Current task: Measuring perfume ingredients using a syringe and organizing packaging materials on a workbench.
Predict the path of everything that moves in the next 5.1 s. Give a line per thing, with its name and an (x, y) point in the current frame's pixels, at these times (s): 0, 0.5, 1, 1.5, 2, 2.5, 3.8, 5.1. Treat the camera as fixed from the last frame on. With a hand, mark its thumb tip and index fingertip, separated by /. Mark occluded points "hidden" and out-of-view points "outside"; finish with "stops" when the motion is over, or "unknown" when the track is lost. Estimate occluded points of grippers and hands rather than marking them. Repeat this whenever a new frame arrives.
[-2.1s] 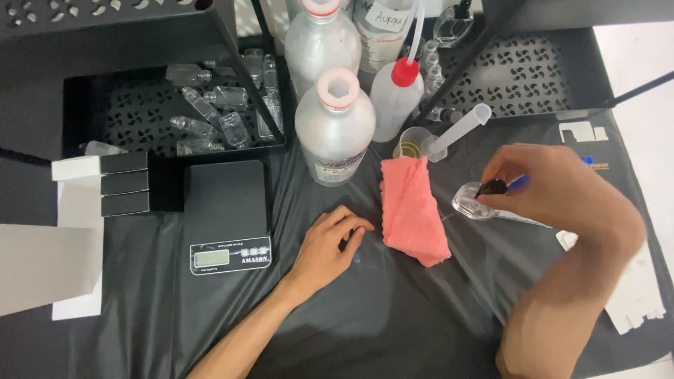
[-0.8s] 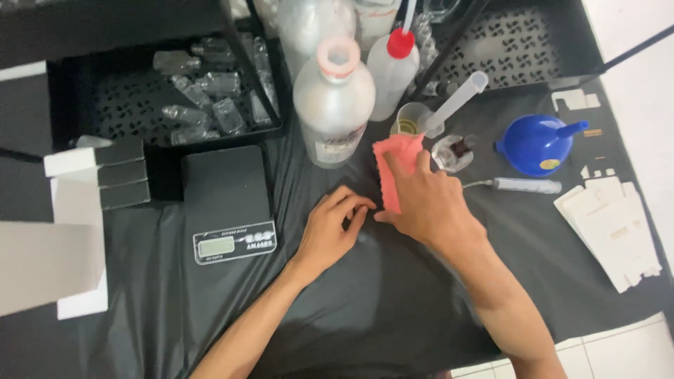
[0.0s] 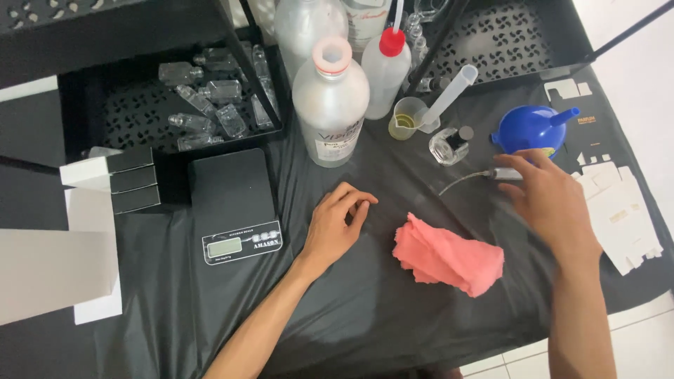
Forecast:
plastic syringe with tube: (508, 174) (495, 172) (363, 43) (364, 59) (366, 75) (363, 75) (376, 55) (370, 64)
left hand: (365, 203)/(375, 205) (364, 205)/(372, 206) (361, 202)/(370, 203) (359, 200)/(369, 198) (346, 119)/(293, 62) (354, 107)/(301, 53) (341, 105)/(300, 41) (345, 109)/(310, 47)
right hand: (504, 189)/(497, 163) (452, 177)/(458, 151) (310, 73)/(330, 54) (325, 60)/(321, 51) (313, 58)/(322, 57) (311, 54)/(321, 60) (327, 41)/outside (308, 67)/outside

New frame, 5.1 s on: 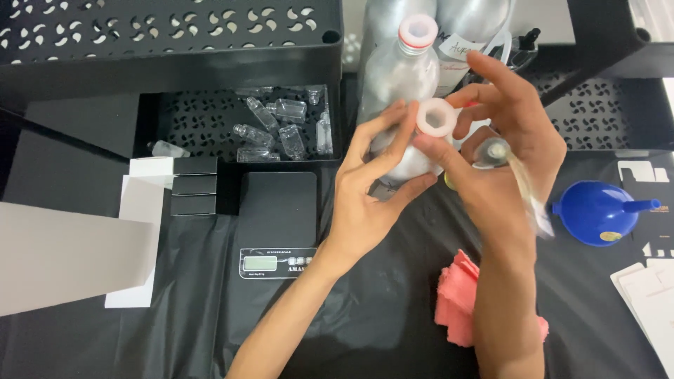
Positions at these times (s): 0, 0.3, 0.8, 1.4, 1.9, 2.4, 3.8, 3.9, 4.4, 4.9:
plastic syringe with tube: (492, 153) (487, 150) (487, 148) (487, 141) (488, 153) (528, 152) (600, 112) (603, 111) (543, 131) (464, 92)
white bottle cap with red ring: (436, 118) (433, 114) (433, 116) (430, 114) (432, 112) (461, 120) (439, 204) stops
left hand: (433, 173)/(418, 112) (433, 172)/(407, 108) (433, 172)/(411, 111) (435, 173)/(408, 107) (434, 174)/(410, 112) (437, 173)/(415, 112) (477, 223)/(491, 217) (463, 215)/(479, 209) (458, 175)/(445, 123) (456, 124)/(452, 97)
right hand: (411, 130)/(470, 62) (425, 122)/(473, 56) (406, 132)/(470, 54) (441, 119)/(427, 93) (415, 120)/(483, 56) (471, 126)/(500, 68) (576, 107)/(588, 80) (592, 114)/(598, 79) (529, 107)/(473, 115) (524, 25)/(535, 77)

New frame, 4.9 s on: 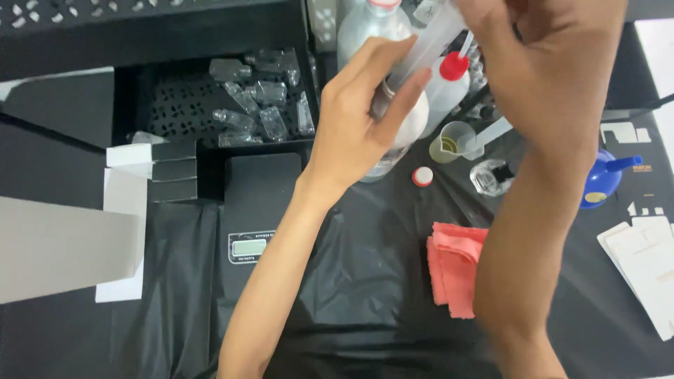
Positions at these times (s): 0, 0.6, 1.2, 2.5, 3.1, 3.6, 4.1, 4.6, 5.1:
plastic syringe with tube: (430, 44) (454, 50) (463, 61) (465, 55) (579, 25) outside (607, 172) (609, 178) (606, 178)
small plastic measuring beaker: (453, 142) (453, 142) (453, 142) (453, 142) (453, 142) (453, 142) (453, 142) (454, 142) (457, 173)
left hand: (423, 78)/(418, 50) (422, 87)/(436, 65) (420, 88)/(436, 93) (412, 85)/(432, 96) (408, 133)/(397, 60) (352, 334)/(364, 311) unknown
right hand: outside/(499, 22) outside/(489, 2) (520, 3)/(543, 14) (510, 59)/(587, 4) (625, 27)/(625, 15) outside (640, 170)/outside (643, 183)/outside (638, 185)/outside

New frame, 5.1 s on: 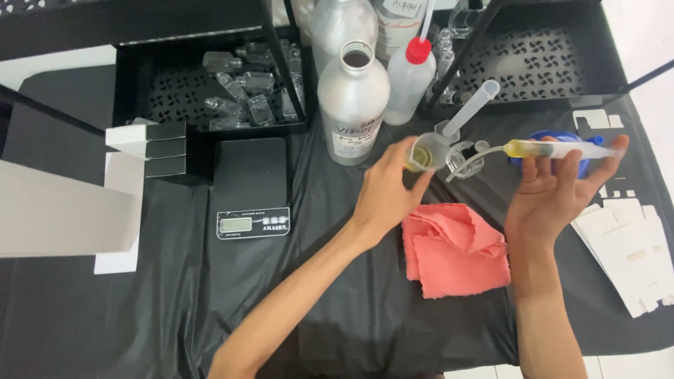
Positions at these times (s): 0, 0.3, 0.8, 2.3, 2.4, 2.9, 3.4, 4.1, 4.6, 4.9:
plastic syringe with tube: (553, 149) (517, 165) (470, 172) (456, 172) (455, 173) (452, 175) (450, 175) (462, 177) (463, 178) (474, 174)
small plastic measuring beaker: (427, 154) (390, 203) (365, 190) (368, 189) (368, 189) (368, 189) (369, 188) (366, 188) stops
left hand: (428, 174)/(416, 140) (392, 222)/(383, 189) (356, 203)/(364, 171) (360, 205)/(364, 175) (361, 205)/(364, 175) (361, 206)/(365, 176) (362, 206)/(365, 175) (361, 204)/(362, 173) (360, 202)/(361, 172) (359, 199)/(360, 171)
right hand: (573, 151)/(622, 141) (536, 160)/(608, 143) (479, 174)/(543, 157) (469, 168)/(532, 153) (467, 169)/(530, 153) (467, 171)/(511, 157) (468, 176)/(496, 160) (482, 179)/(510, 170) (486, 178)/(514, 175) (496, 177)/(526, 176)

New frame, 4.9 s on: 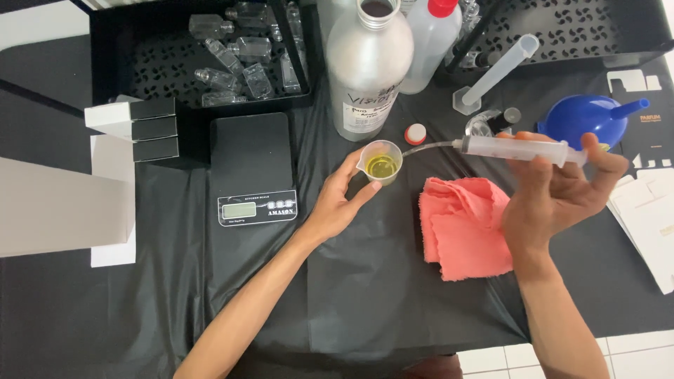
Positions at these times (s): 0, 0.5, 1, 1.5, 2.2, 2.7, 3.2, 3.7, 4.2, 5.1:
plastic syringe with tube: (518, 149) (525, 146) (527, 146) (553, 138) (561, 148) (553, 156) (541, 152) (543, 140) (536, 123) (557, 143)
small plastic measuring beaker: (380, 162) (388, 171) (384, 166) (383, 141) (440, 82) (463, 72) (456, 76) (366, 147) (374, 161) (376, 166)
left hand: (379, 181)/(379, 148) (388, 189)/(381, 153) (383, 186)/(378, 152) (383, 172)/(375, 130) (392, 149)/(428, 85) (406, 139)/(444, 93) (402, 139)/(436, 89) (368, 171)/(357, 139) (369, 181)/(363, 149) (397, 372)/(403, 330)
right hand: (549, 153)/(585, 151) (545, 143)/(590, 146) (540, 141)/(574, 141) (582, 134)/(583, 148) (585, 140)/(586, 159) (575, 144)/(583, 155) (567, 141)/(577, 149) (563, 136)/(581, 141) (560, 127)/(578, 130) (561, 135)/(578, 147)

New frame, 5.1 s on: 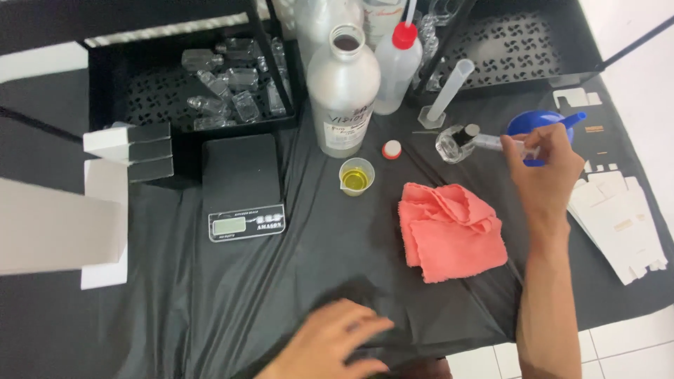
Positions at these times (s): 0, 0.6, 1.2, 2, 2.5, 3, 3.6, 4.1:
plastic syringe with tube: (499, 144) (488, 158) (463, 133) stops
white bottle cap with red ring: (392, 149) (392, 149) (391, 147) outside (346, 26) (355, 44) (355, 40) (354, 36)
left hand: (382, 361)/(386, 322) (419, 358)/(421, 355) (397, 216)/(422, 232) (407, 222)/(407, 233) (409, 223)/(408, 233) (410, 217)/(409, 233) (405, 210)/(406, 228) (404, 209)/(406, 228)
right hand: (511, 141)/(524, 150) (497, 162)/(495, 159) (392, 151)/(391, 138) (379, 0)/outside (340, 11)/(334, 16) (363, 24)/(343, 31) (339, 26)/(342, 31) (324, 24)/outside

